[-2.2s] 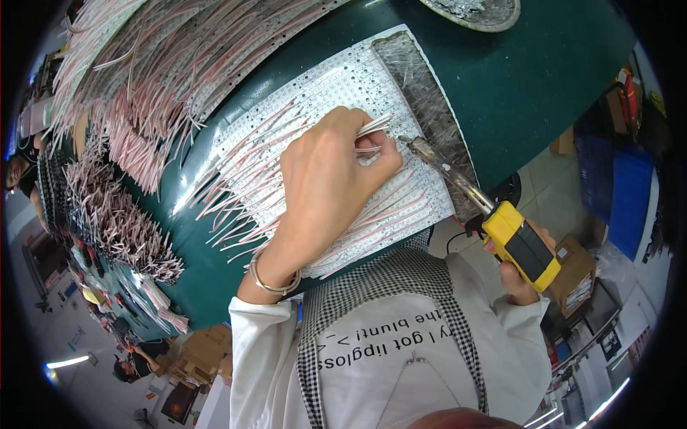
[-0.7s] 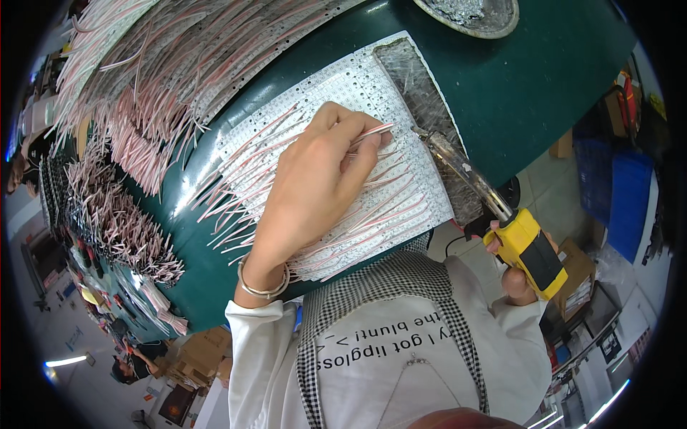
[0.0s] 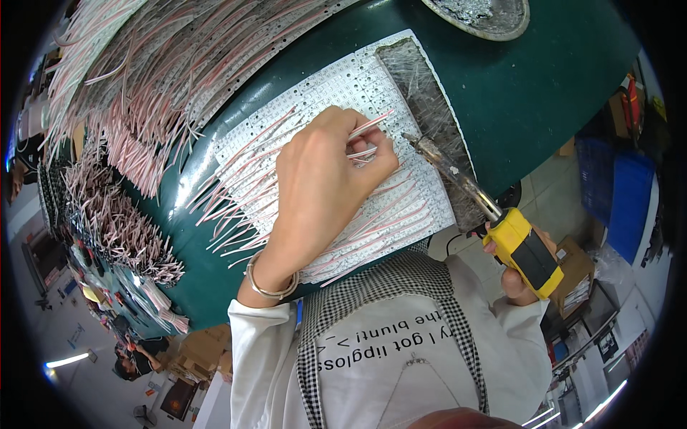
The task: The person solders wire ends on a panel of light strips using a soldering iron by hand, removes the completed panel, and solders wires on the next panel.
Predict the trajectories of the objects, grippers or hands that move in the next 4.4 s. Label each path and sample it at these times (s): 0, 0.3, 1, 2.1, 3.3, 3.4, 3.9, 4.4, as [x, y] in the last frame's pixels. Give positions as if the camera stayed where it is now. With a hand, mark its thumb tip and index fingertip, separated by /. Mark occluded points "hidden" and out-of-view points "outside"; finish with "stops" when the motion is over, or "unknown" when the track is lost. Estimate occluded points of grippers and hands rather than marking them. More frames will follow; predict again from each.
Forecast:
yellow soldering gun: [509, 231] [504, 230] [508, 236] [550, 233] [505, 223] [510, 224] [506, 226] [522, 232]
left hand: [381, 145]/[367, 141] [383, 147]/[369, 142] [378, 150]/[371, 137] [369, 126]/[366, 123] [379, 143]/[358, 137] stops
right hand: [487, 276]/[498, 232] [479, 277]/[495, 229] [481, 282]/[498, 235] [526, 274]/[534, 247] [499, 264]/[494, 234] [502, 268]/[496, 236] [503, 276]/[497, 239] [496, 276]/[508, 233]

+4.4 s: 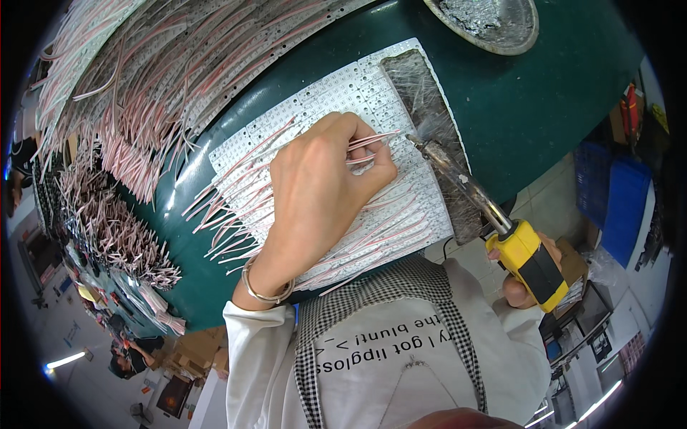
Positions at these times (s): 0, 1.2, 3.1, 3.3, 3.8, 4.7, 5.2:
yellow soldering gun: [518, 242] [512, 227] [511, 212] [509, 213] [515, 222] [524, 221] [546, 201]
bunch of pink-white wires: [367, 140] [358, 134] [348, 132] [347, 132] [344, 134] [347, 136] [331, 121]
left hand: [381, 154]/[363, 151] [371, 138]/[354, 140] [367, 129]/[352, 126] [364, 128]/[352, 126] [367, 135]/[356, 129] [362, 141]/[356, 121] [279, 115]/[293, 99]
right hand: [492, 285]/[505, 242] [481, 278]/[499, 222] [485, 268]/[498, 212] [482, 266]/[498, 212] [488, 272]/[499, 221] [490, 274]/[505, 222] [536, 256]/[521, 217]

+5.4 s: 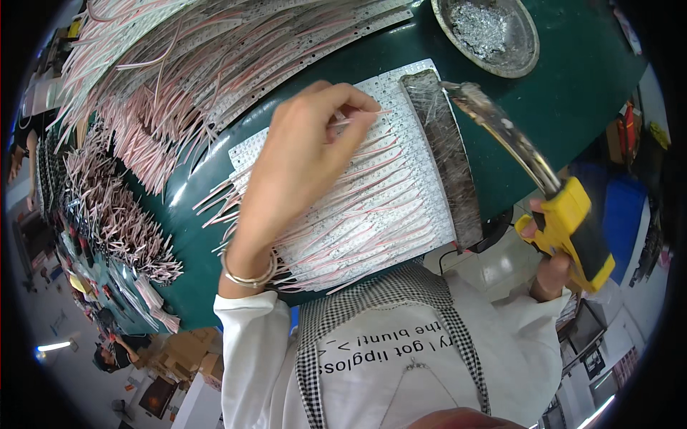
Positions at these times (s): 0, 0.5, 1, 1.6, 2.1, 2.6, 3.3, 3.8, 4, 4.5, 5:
yellow soldering gun: [564, 208] [515, 197] [521, 205] [509, 207] [533, 214] [532, 211] [535, 217] [585, 199] [549, 171] [520, 176] [505, 178]
bunch of pink-white wires: [343, 122] [362, 132] [361, 132] [361, 132] [362, 129] hidden hidden hidden hidden hidden hidden
bunch of pink-white wires: hidden hidden hidden hidden hidden hidden hidden [336, 92] [336, 92] [348, 101] [349, 99]
left hand: [362, 115]/[361, 107] [381, 132]/[363, 130] [379, 129]/[361, 129] [380, 132]/[365, 131] [371, 129]/[356, 125] [164, 165]/[156, 151] [127, 176]/[125, 167] [348, 105]/[344, 93] [351, 99]/[342, 91] [370, 110]/[354, 107] [368, 112]/[353, 111]
right hand: [545, 259]/[536, 214] [504, 246]/[505, 204] [495, 255]/[508, 204] [491, 256]/[503, 208] [532, 258]/[506, 219] [534, 247]/[517, 202] [529, 253]/[521, 210] [568, 245]/[565, 188] [540, 222]/[538, 169] [508, 224]/[513, 182] [497, 230]/[503, 183]

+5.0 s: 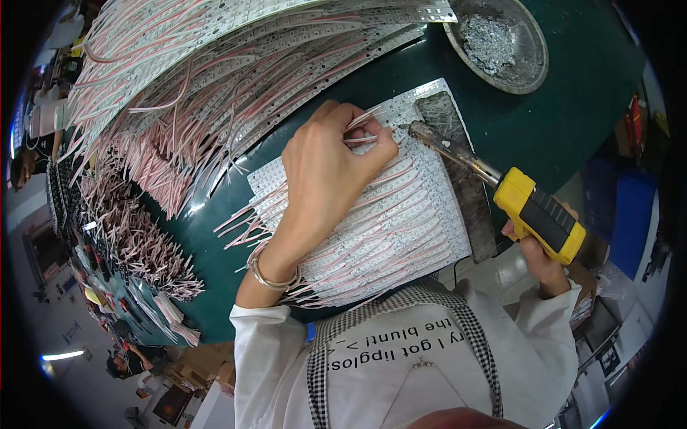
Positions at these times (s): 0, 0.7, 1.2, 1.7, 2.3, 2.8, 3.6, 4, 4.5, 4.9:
yellow soldering gun: [515, 192] [520, 199] [512, 201] [561, 191] [525, 176] [515, 176] [516, 184] [528, 194] [565, 232] [518, 168]
left hand: [380, 135]/[365, 134] [383, 139]/[375, 131] [384, 138]/[375, 127] [365, 126]/[365, 123] [380, 126]/[364, 117] [376, 131]/[361, 123] [377, 131]/[363, 127] [380, 134]/[364, 128] [377, 116]/[359, 110] [382, 122]/[361, 112]
right hand: [508, 243]/[514, 196] [510, 251]/[517, 202] [504, 254]/[516, 205] [539, 254]/[545, 203] [519, 224]/[521, 186] [513, 243]/[515, 178] [508, 237]/[514, 194] [518, 247]/[518, 206] [557, 258]/[553, 224] [512, 213]/[520, 179]

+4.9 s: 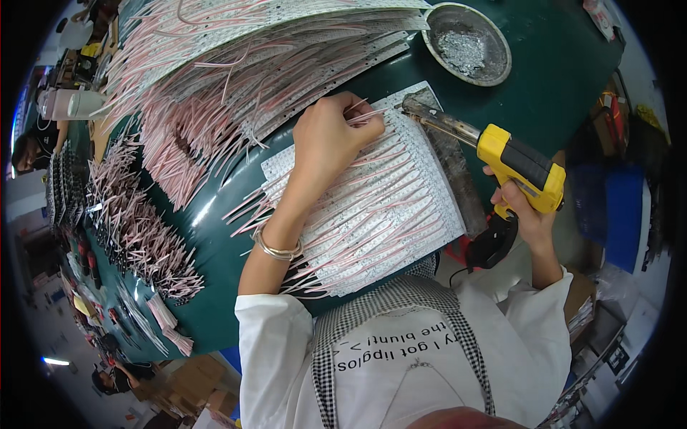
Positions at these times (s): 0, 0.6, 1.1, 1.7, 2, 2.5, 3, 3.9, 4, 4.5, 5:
yellow soldering gun: [496, 148] [495, 152] [549, 195] [503, 214] [513, 201] [530, 212] [559, 183] [493, 216] [500, 220] [537, 208] [385, 200]
white light strip panel with wires: [370, 192] [370, 192] [370, 192] [370, 192] [366, 183] [357, 180] [323, 154] outside outside outside hidden
dark metal weight bar: [448, 157] [448, 157] [448, 157] [448, 157] [448, 157] [458, 163] [463, 143] [435, 156] [437, 158] stops
bunch of pink-white wires: [360, 116] [362, 118] [358, 114] hidden hidden hidden hidden hidden hidden [243, 167] [262, 174]
left hand: [377, 120]/[359, 116] [380, 122]/[361, 119] [377, 118]/[358, 114] [379, 261]/[348, 212] [380, 274]/[359, 216] [324, 277]/[340, 240] [225, 245]/[233, 218] [205, 47]/[174, 36] [225, 87]/[190, 67] [256, 165]/[262, 158] [273, 176]/[266, 179]
right hand: [497, 187]/[499, 158] [496, 190]/[499, 157] [539, 217]/[531, 194] [454, 227]/[496, 207] [465, 213]/[505, 201] [476, 220]/[522, 209] [507, 195]/[537, 176] [456, 226]/[491, 216] [465, 229]/[495, 220] [536, 252]/[538, 214] [393, 247]/[395, 206]

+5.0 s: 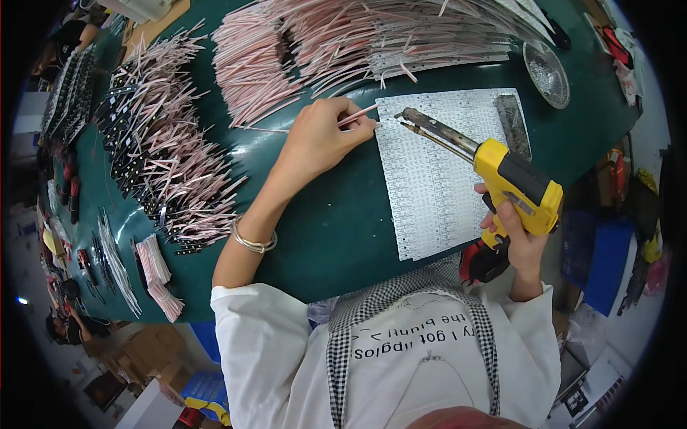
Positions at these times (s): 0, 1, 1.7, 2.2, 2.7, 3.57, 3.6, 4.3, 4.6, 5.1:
yellow soldering gun: [494, 164] [470, 176] [467, 180] [478, 187] [480, 190] [463, 191] [464, 191] [463, 191] [472, 195] [466, 191]
bunch of pink-white wires: [354, 117] [350, 114] [354, 115] [353, 115] [344, 136] stops
left hand: [370, 122]/[353, 124] [363, 128]/[347, 131] [363, 136]/[358, 129] [363, 134]/[357, 129] [363, 134]/[357, 131] [362, 141]/[352, 136] [362, 141]/[352, 136] [367, 140]/[357, 136] [366, 139]/[356, 135] [362, 135]/[352, 131]
right hand: [494, 206]/[497, 172] [461, 218]/[472, 190] [459, 225]/[468, 197] [472, 231]/[478, 199] [469, 232]/[480, 207] [460, 232]/[466, 202] [464, 230]/[468, 201] [455, 234]/[466, 203] [465, 235]/[472, 205] [462, 232]/[472, 200]

